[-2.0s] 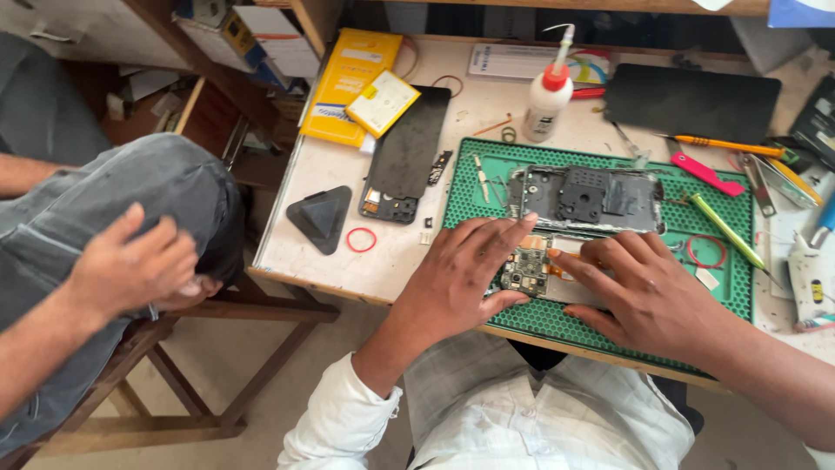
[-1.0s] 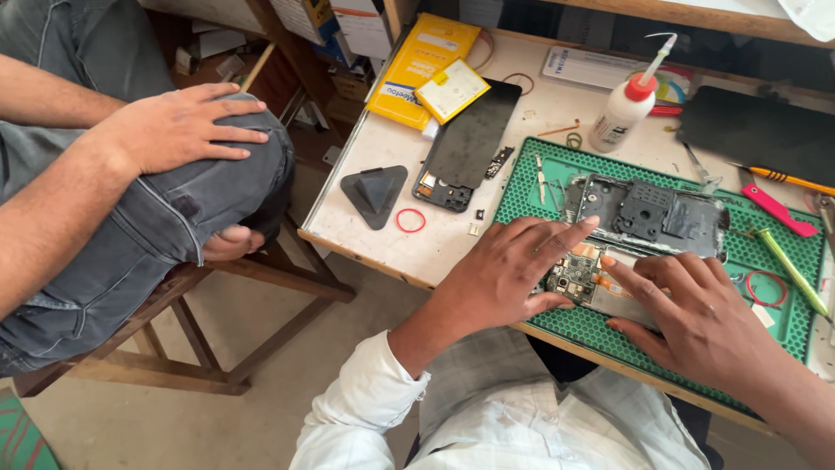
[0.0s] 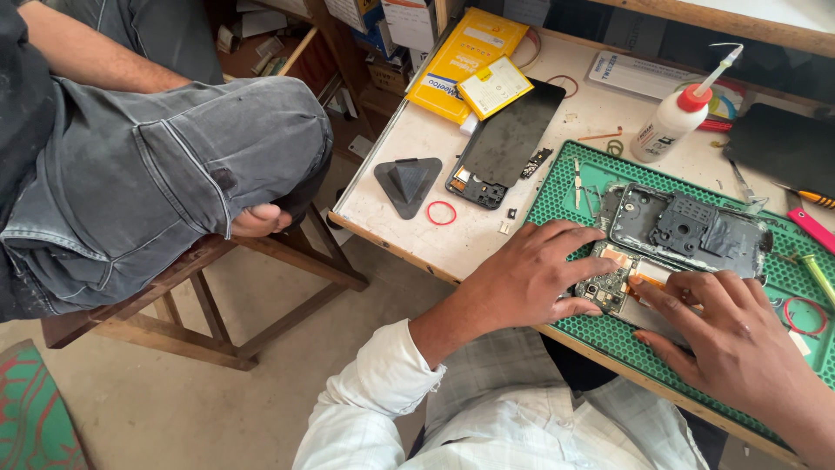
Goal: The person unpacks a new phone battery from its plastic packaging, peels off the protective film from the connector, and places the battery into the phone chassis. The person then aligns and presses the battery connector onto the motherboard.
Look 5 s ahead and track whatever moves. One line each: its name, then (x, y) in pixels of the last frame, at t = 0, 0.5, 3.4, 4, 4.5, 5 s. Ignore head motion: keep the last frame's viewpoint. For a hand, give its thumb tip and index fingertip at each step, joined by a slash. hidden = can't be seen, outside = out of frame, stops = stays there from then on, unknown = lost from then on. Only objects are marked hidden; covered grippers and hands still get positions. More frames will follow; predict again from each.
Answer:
right hand: (648, 340)/(645, 289) (655, 344)/(649, 291) (601, 330)/(595, 277) (600, 327)/(594, 273) (600, 321)/(595, 267) (604, 316)/(602, 266)

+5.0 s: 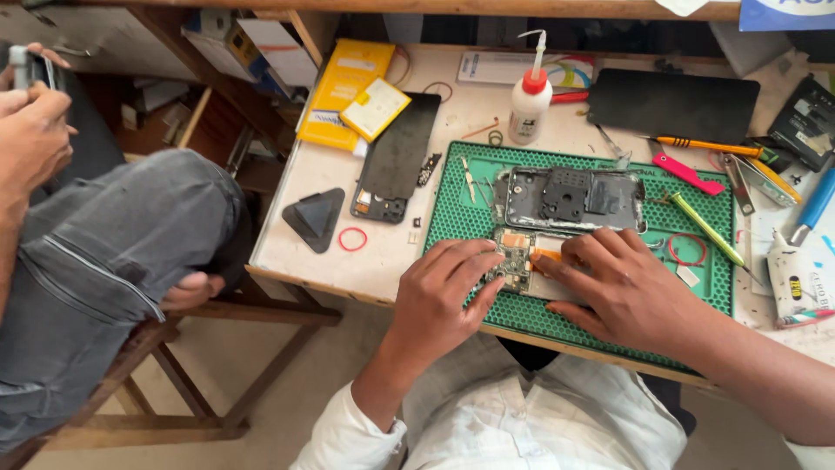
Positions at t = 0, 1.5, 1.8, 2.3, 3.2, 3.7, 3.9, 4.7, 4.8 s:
new phone battery with blue and white label: hidden (341, 255) (332, 254) (242, 210) (288, 222) (230, 204) (304, 213) (616, 268) (612, 261)
clear plastic battery sleeve: hidden hidden (332, 254) (242, 210) (288, 222) (230, 204) (304, 213) (616, 268) (612, 261)
grey plastic battery tray: hidden (350, 247) (344, 244) (256, 198) (314, 219) (296, 241) hidden hidden hidden
left hand: (496, 272)/(494, 251) (392, 294)/(359, 218) (348, 287)/(322, 218) (311, 226)/(204, 172) (347, 276)/(289, 180) (246, 235)/(250, 167) (228, 200)/(328, 168) (615, 317)/(639, 226) (611, 315)/(631, 218)
right hand: (553, 310)/(538, 263) (588, 312)/(568, 264) (589, 317)/(572, 271) (583, 320)/(567, 274) (583, 324)/(566, 277) (586, 322)/(573, 274) (586, 322)/(571, 274) (646, 254)/(629, 211) (642, 256)/(632, 217)

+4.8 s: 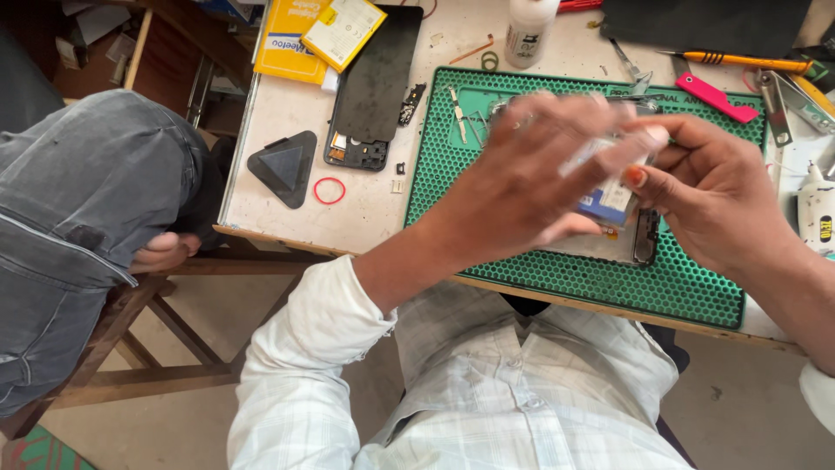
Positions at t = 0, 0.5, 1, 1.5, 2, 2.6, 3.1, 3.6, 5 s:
new phone battery with blue and white label: (605, 180) (585, 154) (568, 187) (565, 193) (561, 194) (564, 201) (576, 192) (611, 200) (556, 204)
clear plastic battery sleeve: (605, 180) (586, 151) (569, 181) (566, 187) (564, 188) (567, 195) (577, 187) (608, 203) (566, 204)
left hand: (600, 240)/(633, 129) (529, 174)/(536, 124) (519, 177)/(525, 135) (521, 179)/(526, 144) (519, 176)/(517, 158) (532, 180)/(533, 156) (557, 193)/(553, 170) (534, 237)/(529, 247) (546, 197)/(585, 147)
right hand: (638, 173)/(631, 129) (638, 177)/(640, 139) (599, 218)/(608, 169) (590, 221)/(595, 182) (600, 207)/(591, 183) (598, 208)/(592, 195) (610, 205)/(616, 186) (612, 235)/(628, 249) (635, 191)/(643, 176)

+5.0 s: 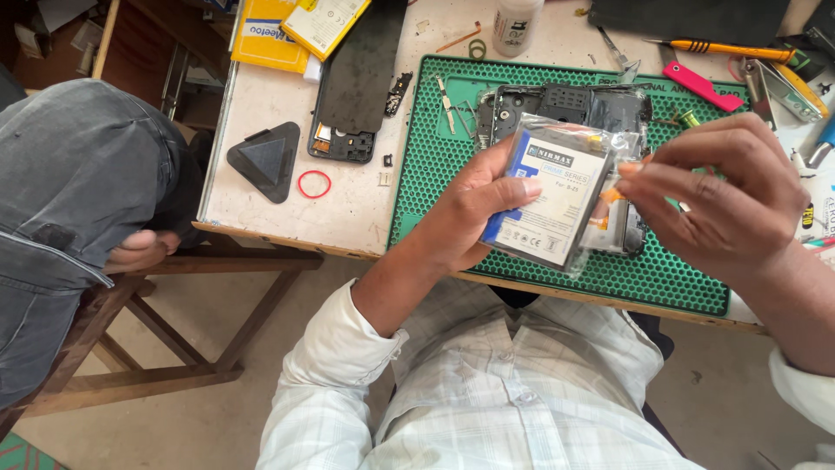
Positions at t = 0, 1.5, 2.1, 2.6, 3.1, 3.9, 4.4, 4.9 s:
new phone battery with blue and white label: (548, 196) (554, 209) (566, 214) (573, 189) (573, 192) (588, 215) (570, 210) (567, 207)
clear plastic battery sleeve: (558, 196) (556, 207) (570, 210) (577, 195) (576, 197) (598, 209) (579, 203) (577, 198)
left hand: (538, 189)/(576, 138) (562, 221)/(560, 173) (578, 236)/(575, 173) (553, 194)/(558, 192) (555, 221)/(539, 226) (582, 196)/(582, 163) (553, 159)/(547, 157) (546, 163)/(538, 156)
right hand: (627, 181)/(635, 165) (592, 210)/(607, 149) (602, 196)/(617, 160) (604, 236)/(629, 228) (613, 238)/(641, 227) (641, 206)/(677, 147) (661, 184)/(669, 127) (650, 183)/(629, 183)

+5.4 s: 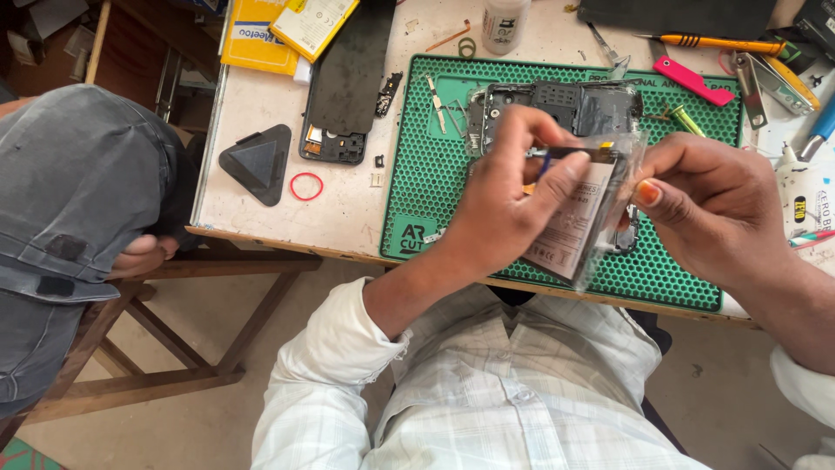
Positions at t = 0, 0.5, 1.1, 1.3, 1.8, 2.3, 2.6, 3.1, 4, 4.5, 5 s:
new phone battery with blue and white label: (574, 215) (588, 199) (575, 206) (563, 208) (574, 189) (595, 181) (580, 181) (558, 182) (562, 202) (534, 206) (545, 204)
clear plastic battery sleeve: (584, 209) (597, 192) (591, 194) (578, 197) (587, 174) (609, 160) (590, 164) (567, 166) (577, 182) (563, 174) (564, 185)
left hand: (580, 159)/(553, 139) (591, 240)/(601, 149) (566, 215)/(599, 158) (552, 211)/(595, 160) (555, 202)/(585, 135) (597, 209)/(587, 139) (571, 200)/(574, 139) (556, 194)/(552, 141) (549, 217)/(559, 165) (488, 170)/(548, 157) (507, 182)/(561, 162)
right hand: (652, 194)/(632, 193) (637, 195)/(632, 195) (660, 183)/(654, 187) (660, 179)/(656, 185) (715, 148)/(691, 149) (623, 166)/(642, 168) (627, 159)/(653, 154) (602, 169)/(626, 148) (629, 132)/(641, 132) (635, 143)/(633, 137) (603, 175)/(611, 150)

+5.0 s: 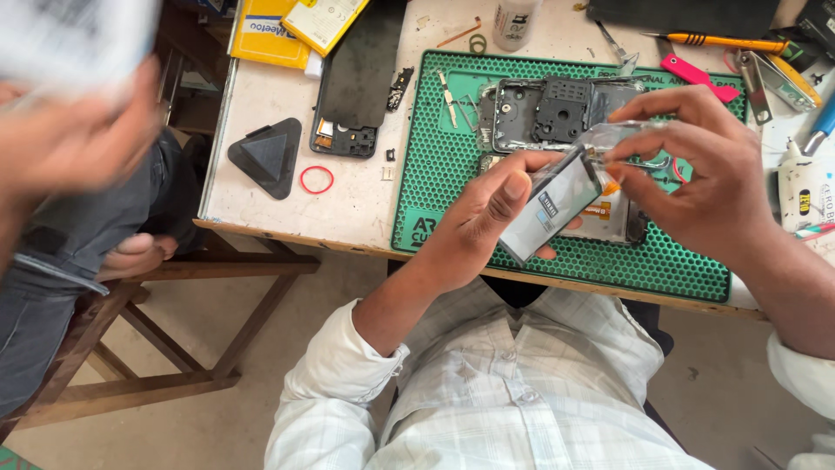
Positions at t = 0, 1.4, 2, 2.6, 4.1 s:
new phone battery with blue and white label: (548, 206) (573, 191) (647, 132) (650, 140) (609, 164)
clear plastic battery sleeve: (568, 187) (589, 181) (536, 198) (528, 147) (586, 194)
left hand: (510, 182)/(564, 164) (549, 198)/(574, 165) (497, 179)/(539, 158) (454, 150)/(489, 125) (550, 148)/(567, 127)
right hand: (607, 177)/(615, 151) (619, 185)/(620, 176) (718, 110)/(707, 116) (671, 89)/(690, 51) (635, 142)/(622, 138)

